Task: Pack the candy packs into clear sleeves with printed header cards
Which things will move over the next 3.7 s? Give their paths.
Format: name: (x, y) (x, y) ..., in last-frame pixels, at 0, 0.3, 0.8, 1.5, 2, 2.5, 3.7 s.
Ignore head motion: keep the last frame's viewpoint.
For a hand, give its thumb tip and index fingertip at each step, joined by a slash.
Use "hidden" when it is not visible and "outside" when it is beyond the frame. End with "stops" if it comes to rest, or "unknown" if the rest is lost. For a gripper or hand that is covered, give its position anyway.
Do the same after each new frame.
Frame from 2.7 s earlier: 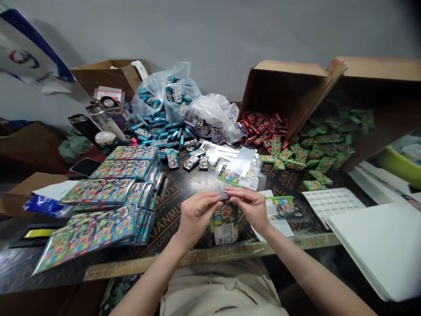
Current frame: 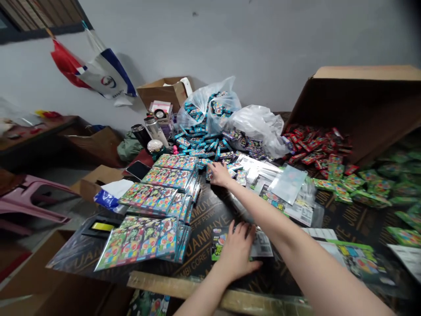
clear sleeve with green printed header card: (242, 243) (243, 245) (243, 245) (243, 241) (247, 244) (246, 233) (236, 229)
blue candy pack: (210, 173) (238, 206) (267, 234) (282, 248) (280, 246) (272, 229) hidden
dark purple candy pack: (242, 178) (242, 178) (242, 178) (242, 178) (242, 178) (242, 178) (240, 227)
left hand: (265, 270)/(259, 230) (229, 212)/(223, 202) (262, 232)/(258, 227) (252, 265)/(253, 222) (250, 268)/(250, 221) (247, 254)/(242, 211) (257, 222)/(240, 203)
right hand: (211, 181)/(206, 163) (244, 193)/(230, 212) (274, 253)/(269, 216) (290, 269)/(281, 225) (290, 267)/(277, 226) (284, 251)/(286, 215) (273, 260)/(269, 227)

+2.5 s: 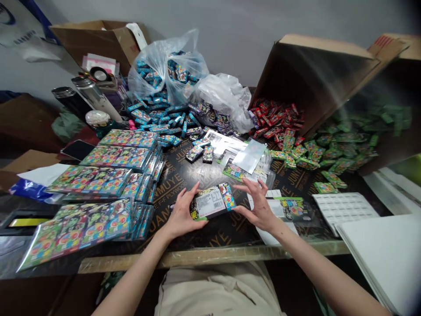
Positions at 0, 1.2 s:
clear sleeve with green printed header card: (207, 204) (193, 201)
dark purple candy pack: (208, 154) (204, 199)
left hand: (205, 221)/(201, 184) (211, 192)/(200, 177)
right hand: (234, 213)/(237, 183) (223, 222)/(223, 195)

